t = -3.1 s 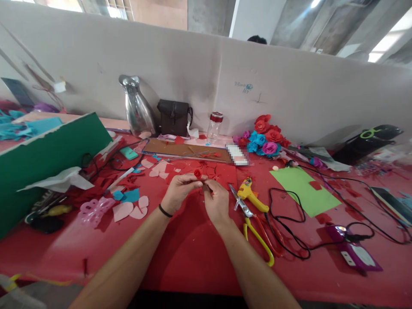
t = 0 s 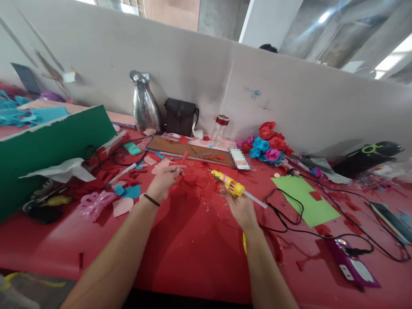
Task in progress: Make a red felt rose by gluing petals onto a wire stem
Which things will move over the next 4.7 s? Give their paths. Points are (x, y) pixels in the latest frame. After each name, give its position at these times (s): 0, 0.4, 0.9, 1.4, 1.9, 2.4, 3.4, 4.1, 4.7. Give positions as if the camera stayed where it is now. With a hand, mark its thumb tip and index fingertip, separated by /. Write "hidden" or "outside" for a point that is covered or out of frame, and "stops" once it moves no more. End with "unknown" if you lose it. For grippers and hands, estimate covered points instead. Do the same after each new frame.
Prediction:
red felt rosebud on wire stem: (184, 160) (205, 170) stops
left hand: (182, 171)/(182, 168) (201, 182)/(199, 178) (202, 183)/(201, 178) (201, 183)/(201, 179) (201, 184)/(201, 179) (200, 182)/(201, 178) stops

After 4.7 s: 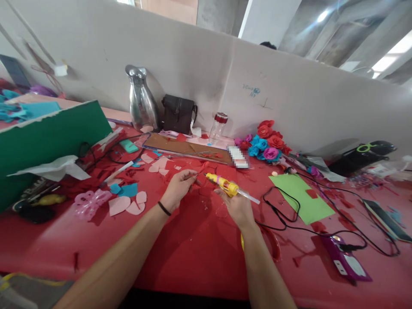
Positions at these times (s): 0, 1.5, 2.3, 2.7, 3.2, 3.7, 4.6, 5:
yellow hot glue gun: (226, 185) (255, 199) stops
left hand: (198, 179)/(198, 177) (206, 185)/(202, 183) (207, 185)/(204, 185) (207, 185)/(204, 190) (205, 184)/(203, 189) (204, 187)/(203, 187) stops
right hand: (218, 188)/(222, 191) (206, 186)/(205, 185) (207, 188)/(205, 187) stops

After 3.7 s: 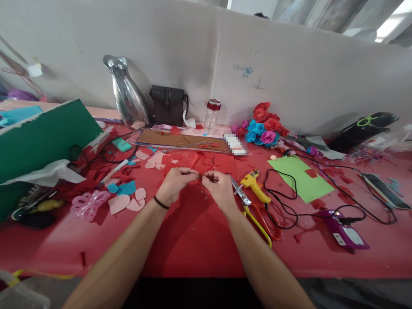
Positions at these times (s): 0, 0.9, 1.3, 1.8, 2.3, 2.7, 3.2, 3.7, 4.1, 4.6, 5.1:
red felt rosebud on wire stem: (195, 162) (195, 161) (194, 161) (195, 162) (195, 161) (198, 162) (182, 159) (192, 161) (196, 163) stops
left hand: (200, 177)/(200, 177) (200, 176)/(199, 177) (197, 176)/(197, 176) (197, 177)/(199, 177) (199, 176)/(200, 176) (201, 177)/(201, 177) (185, 170)/(185, 173) (198, 174)/(199, 174) (200, 176)/(201, 179) stops

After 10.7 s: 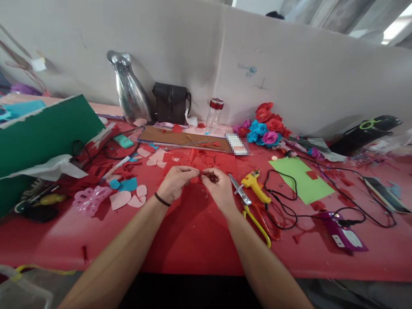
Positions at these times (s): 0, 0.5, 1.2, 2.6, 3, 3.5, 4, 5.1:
right hand: (202, 177)/(202, 175) (205, 177)/(204, 177) (212, 171)/(212, 172) (207, 171)/(208, 175) (210, 170)/(208, 177) (213, 169)/(211, 169) (212, 171)/(210, 172) (211, 173)/(210, 173)

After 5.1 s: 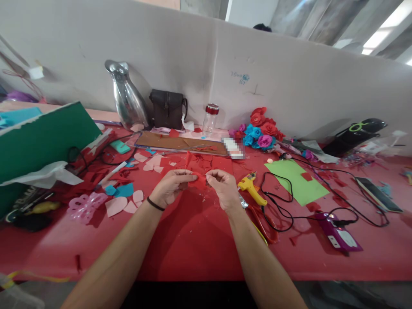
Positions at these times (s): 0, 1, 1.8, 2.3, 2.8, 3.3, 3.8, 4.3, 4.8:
yellow hot glue gun: (250, 186) (250, 186) (248, 184) (259, 180) (215, 211) (215, 208) (218, 204) (222, 205) (243, 185)
red felt rosebud on wire stem: (187, 161) (176, 160) (191, 168) (201, 181) (202, 181) (202, 182) (203, 182) (202, 182) (199, 176)
left hand: (199, 178)/(194, 179) (176, 171)/(174, 171) (197, 185)/(193, 187) (196, 198)/(193, 195) (196, 199)/(193, 197) (191, 203)/(194, 197) (191, 203)/(194, 196) (190, 203)/(193, 196) (193, 197)/(192, 187)
right hand: (207, 177)/(206, 177) (212, 174)/(211, 175) (250, 189)/(250, 179) (258, 187)/(260, 184) (212, 222)/(209, 214) (212, 218)/(209, 211) (214, 212)/(211, 209) (217, 213)/(214, 206) (248, 193)/(251, 189)

